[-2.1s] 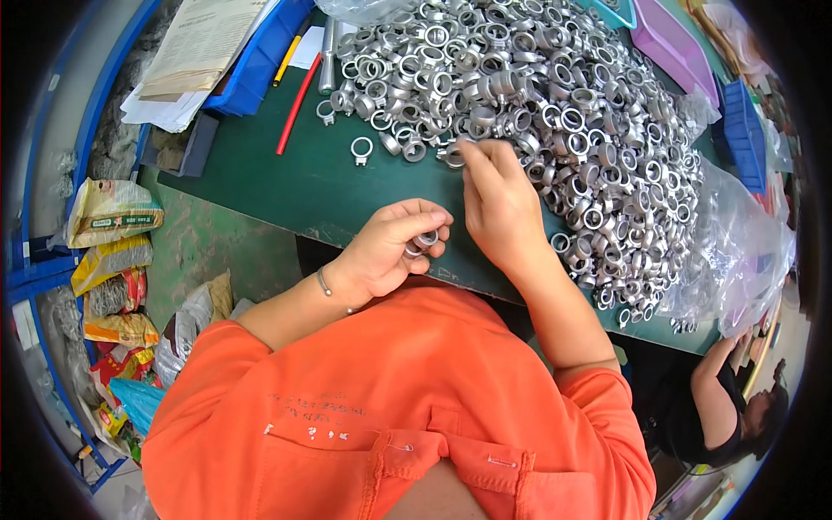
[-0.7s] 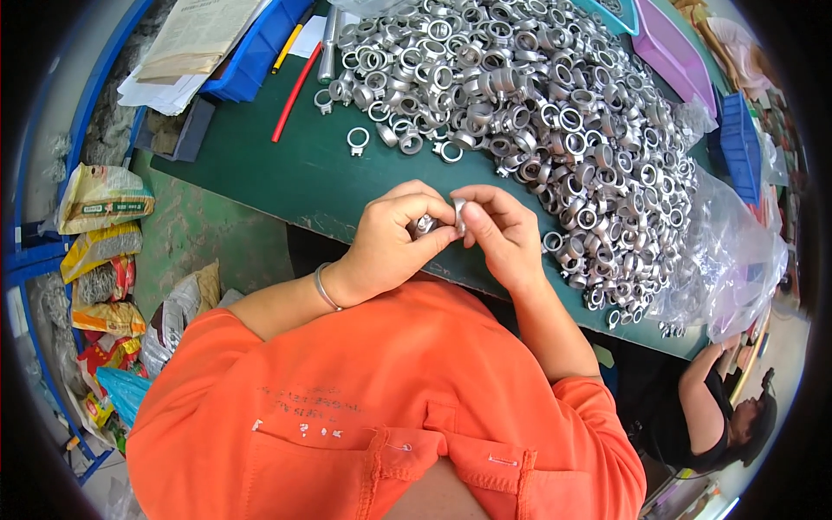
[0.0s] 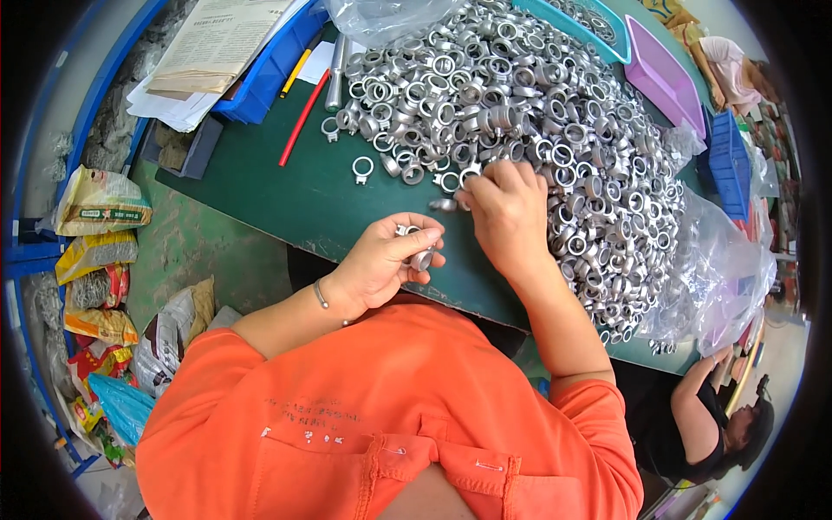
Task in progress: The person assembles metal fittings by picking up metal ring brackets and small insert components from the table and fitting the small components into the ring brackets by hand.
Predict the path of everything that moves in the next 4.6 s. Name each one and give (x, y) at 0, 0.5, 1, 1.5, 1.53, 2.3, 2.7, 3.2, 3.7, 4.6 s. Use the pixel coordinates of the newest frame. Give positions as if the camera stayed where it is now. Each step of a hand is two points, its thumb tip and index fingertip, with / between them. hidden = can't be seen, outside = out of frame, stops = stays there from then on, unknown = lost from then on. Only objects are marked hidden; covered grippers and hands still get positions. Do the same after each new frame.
bunch of metal ring brackets: (416, 250) (421, 248) (425, 260) (353, 308) (350, 309) hidden hidden hidden hidden hidden
metal ring bracket: (465, 199) (456, 236) (464, 245) hidden hidden hidden hidden hidden hidden hidden
metal ring bracket: (443, 204) (454, 214) (464, 225) (466, 225) (465, 225) (482, 249) (489, 248) (422, 241) (426, 237) (418, 245)
metal ring bracket: hidden (458, 201) (458, 201) (458, 201) (458, 201) (458, 201) (458, 201) (458, 201) (461, 236) (455, 251)
left hand: (432, 230)/(437, 231) (445, 237)/(449, 238) (453, 263)/(459, 253) (367, 291)/(385, 302) (366, 292)/(382, 302) (441, 233)/(459, 231) (372, 298)/(374, 291) (422, 242)/(442, 234) (425, 234)/(440, 224) (456, 260)/(450, 242)
right hand: (470, 196)/(478, 193) (455, 251)/(457, 241) (468, 249)/(462, 232) (476, 239)/(479, 229) (474, 238)/(478, 229) (500, 251)/(486, 233) (507, 246)/(486, 230) (473, 230)/(466, 216) (470, 251)/(464, 241) (459, 263)/(459, 257)

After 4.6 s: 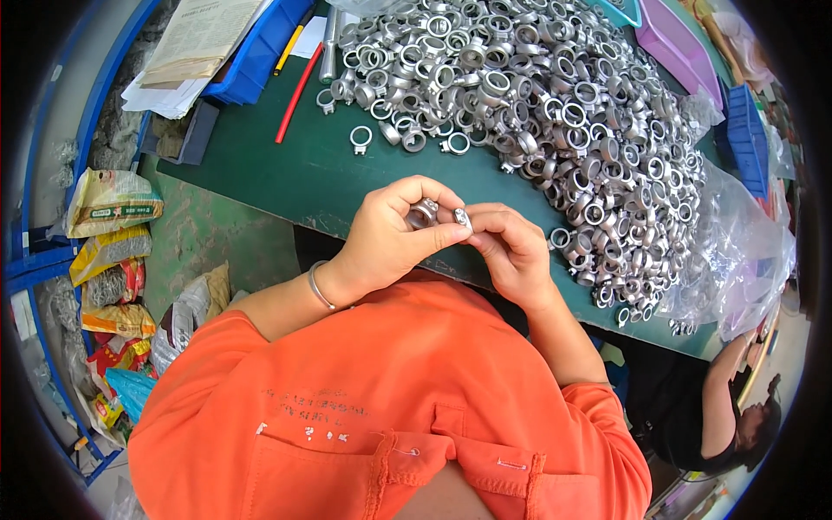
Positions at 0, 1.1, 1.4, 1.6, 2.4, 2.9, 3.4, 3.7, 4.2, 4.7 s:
metal ring bracket: (458, 143) (458, 143) (448, 179) (451, 208) (461, 219) hidden hidden hidden hidden hidden
metal ring bracket: hidden hidden hidden hidden hidden (426, 159) (451, 210) (454, 220) hidden hidden
metal ring bracket: hidden hidden hidden hidden hidden hidden hidden hidden (405, 137) (424, 195)
bunch of metal ring brackets: hidden (401, 213) (401, 204) (411, 210) (413, 203) (400, 224) (406, 221) (407, 232) (405, 245) (393, 208)
left hand: (463, 229)/(456, 210) (407, 182)/(417, 190) (422, 204)/(426, 203) (431, 209)/(436, 208) (425, 193)/(437, 202) (419, 208)/(422, 205) (441, 227)/(439, 222) (439, 235)/(441, 222) (421, 220)/(424, 223) (416, 203)/(418, 201)
right hand: (468, 234)/(467, 226) (488, 127)/(489, 127) (462, 189)/(468, 184) (454, 223)/(455, 220) (459, 240)/(469, 220) (433, 171)/(433, 162) (458, 224)/(461, 215) (466, 212)/(454, 208) (409, 152)/(415, 143) (433, 215)/(435, 206)

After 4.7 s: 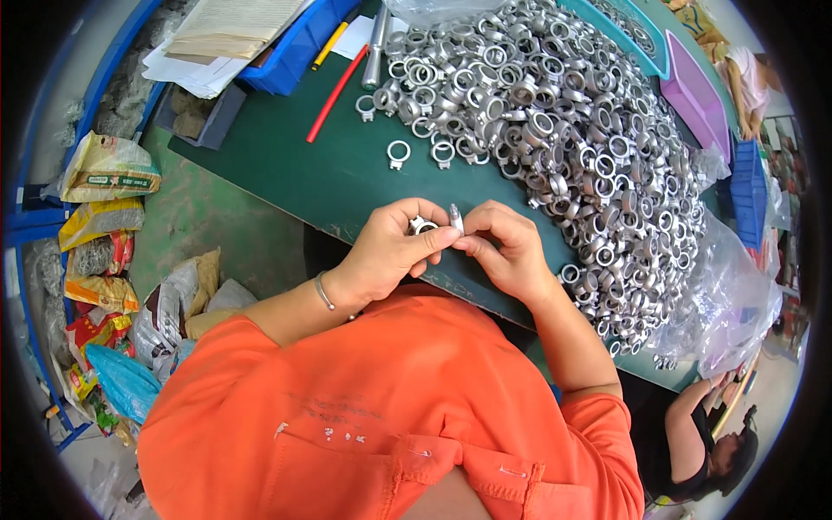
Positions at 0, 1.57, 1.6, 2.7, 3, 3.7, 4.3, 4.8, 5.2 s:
metal ring bracket: (455, 220) (470, 231) (470, 233) hidden hidden hidden hidden hidden hidden
metal ring bracket: (398, 152) (398, 152) (398, 152) (452, 209) (465, 225) (516, 260) (533, 260) (482, 263) (460, 230)
metal ring bracket: hidden hidden hidden hidden hidden (538, 197) (538, 197) (538, 196) (503, 229)
bunch of metal ring brackets: (422, 227) (434, 248) (434, 248) (378, 296) (402, 272) hidden hidden hidden hidden
left hand: (447, 226)/(447, 224) (456, 236)/(462, 241) (456, 236)/(463, 240) (387, 271)/(407, 281) (410, 243)/(424, 250) (414, 268)/(416, 267) (490, 268)/(487, 282) (493, 240)/(501, 261) (488, 228)/(491, 232)
right hand: (460, 240)/(464, 231) (474, 246)/(476, 228) (474, 248)/(477, 231) (415, 170)/(398, 150) (456, 241)/(472, 194) (510, 266)/(523, 251) (533, 257)/(526, 252) (550, 207)/(560, 196) (501, 248)/(503, 241)

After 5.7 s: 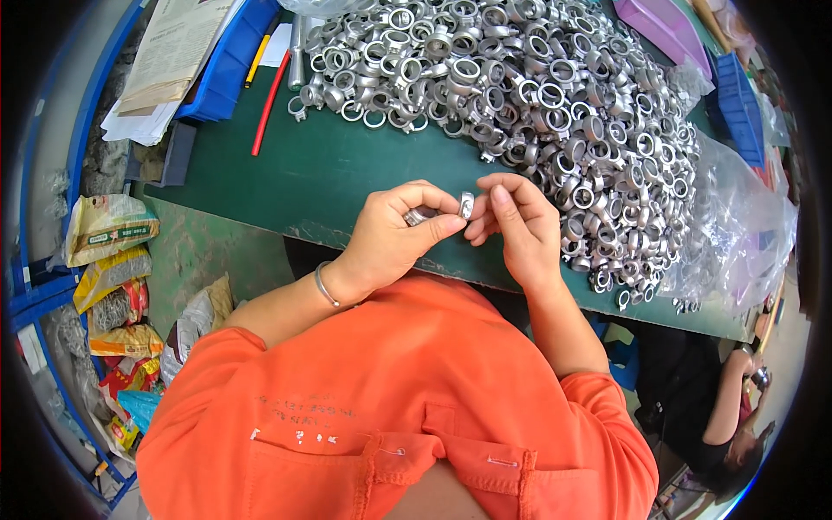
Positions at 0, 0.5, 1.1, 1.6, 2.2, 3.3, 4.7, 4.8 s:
metal ring bracket: hidden hidden (494, 156) (460, 203) (470, 210) hidden hidden hidden
metal ring bracket: hidden hidden hidden (500, 179) (500, 179) (462, 213) hidden hidden
metal ring bracket: hidden hidden hidden (489, 147) (489, 147) (489, 147) (462, 199) (462, 206)
bunch of metal ring brackets: hidden hidden (422, 239) (414, 217) (415, 218) stops
left hand: (456, 222)/(455, 217) (456, 228)/(456, 216) (442, 209)/(449, 215) (454, 219)/(456, 215) (453, 225)/(448, 211) (449, 232)/(451, 224) (441, 204)/(443, 207) (444, 204)/(448, 207)
right hand: (496, 191)/(481, 184) (476, 211)/(466, 199) (509, 163)/(501, 145) (472, 218)/(472, 210) (466, 228)/(472, 191) (477, 216)/(475, 196) (471, 207)/(475, 204) (471, 213)/(474, 209)

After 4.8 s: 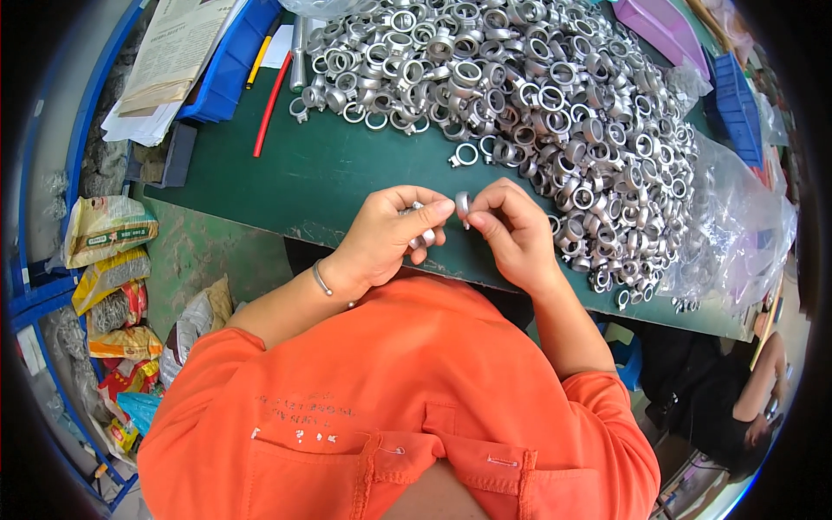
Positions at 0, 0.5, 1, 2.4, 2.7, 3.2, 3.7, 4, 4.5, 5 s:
metal ring bracket: (463, 207) (460, 207) (463, 212) (473, 222) (449, 248) hidden hidden hidden hidden hidden
metal ring bracket: (465, 155) (465, 155) (465, 155) (465, 155) (465, 155) (456, 179) (475, 225) (485, 223) (482, 226) (470, 231)
bunch of metal ring brackets: (419, 225) (420, 228) (413, 222) (418, 227) (414, 261) (379, 267) hidden hidden hidden hidden
left hand: (446, 204)/(450, 207) (454, 229)/(458, 220) (446, 220)/(451, 222) (451, 235)/(454, 231) (425, 206)/(446, 241) (384, 243)/(399, 249) (457, 199)/(473, 195) (396, 271)/(397, 254) (457, 220)/(468, 203) (469, 249)/(479, 223)
right hand: (472, 213)/(475, 210) (460, 224)/(476, 201) (460, 231)/(493, 199) (469, 233)/(500, 218) (452, 264)/(457, 248) (475, 187)/(473, 182) (476, 233)/(512, 214) (479, 241)/(529, 190) (503, 229)/(487, 210) (472, 223)/(458, 232)

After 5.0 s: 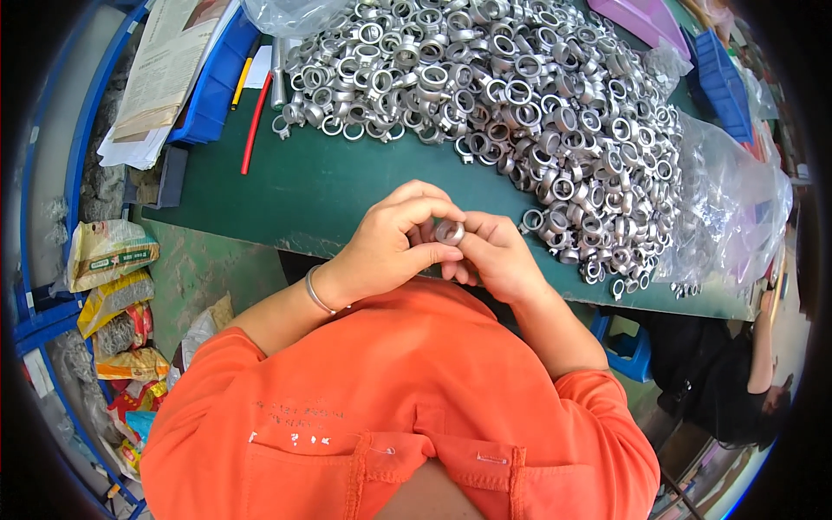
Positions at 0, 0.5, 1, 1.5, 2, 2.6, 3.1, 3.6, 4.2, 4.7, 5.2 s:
metal ring bracket: (449, 231) (418, 199) (395, 224) (393, 230) hidden hidden hidden hidden hidden hidden hidden
metal ring bracket: hidden (464, 148) (464, 148) (464, 148) (464, 148) (430, 203) (442, 207) hidden hidden hidden hidden
metal ring bracket: hidden hidden hidden hidden hidden hidden hidden (444, 127) (437, 184) (435, 202) (443, 211)
bunch of metal ring brackets: hidden hidden hidden hidden (410, 236) (392, 218) (387, 219) (401, 235) (409, 228) (396, 222) (395, 226)
left hand: (450, 250)/(458, 223) (386, 170)/(423, 190) (406, 193)/(413, 202) (437, 229)/(436, 229) (413, 201)/(431, 220) (429, 219)/(429, 211) (419, 220)/(417, 211) (408, 201)/(418, 207) (415, 200)/(424, 201) (427, 221)/(429, 215) (426, 227)/(427, 220)
right hand: (452, 223)/(439, 233) (484, 166)/(481, 148) (456, 226)/(455, 216) (468, 205)/(455, 197) (449, 193)/(444, 182) (446, 210)/(438, 207) (447, 230)/(477, 186) (444, 138)/(452, 127) (447, 192)/(446, 186) (441, 219)/(447, 188) (443, 228)/(463, 199)

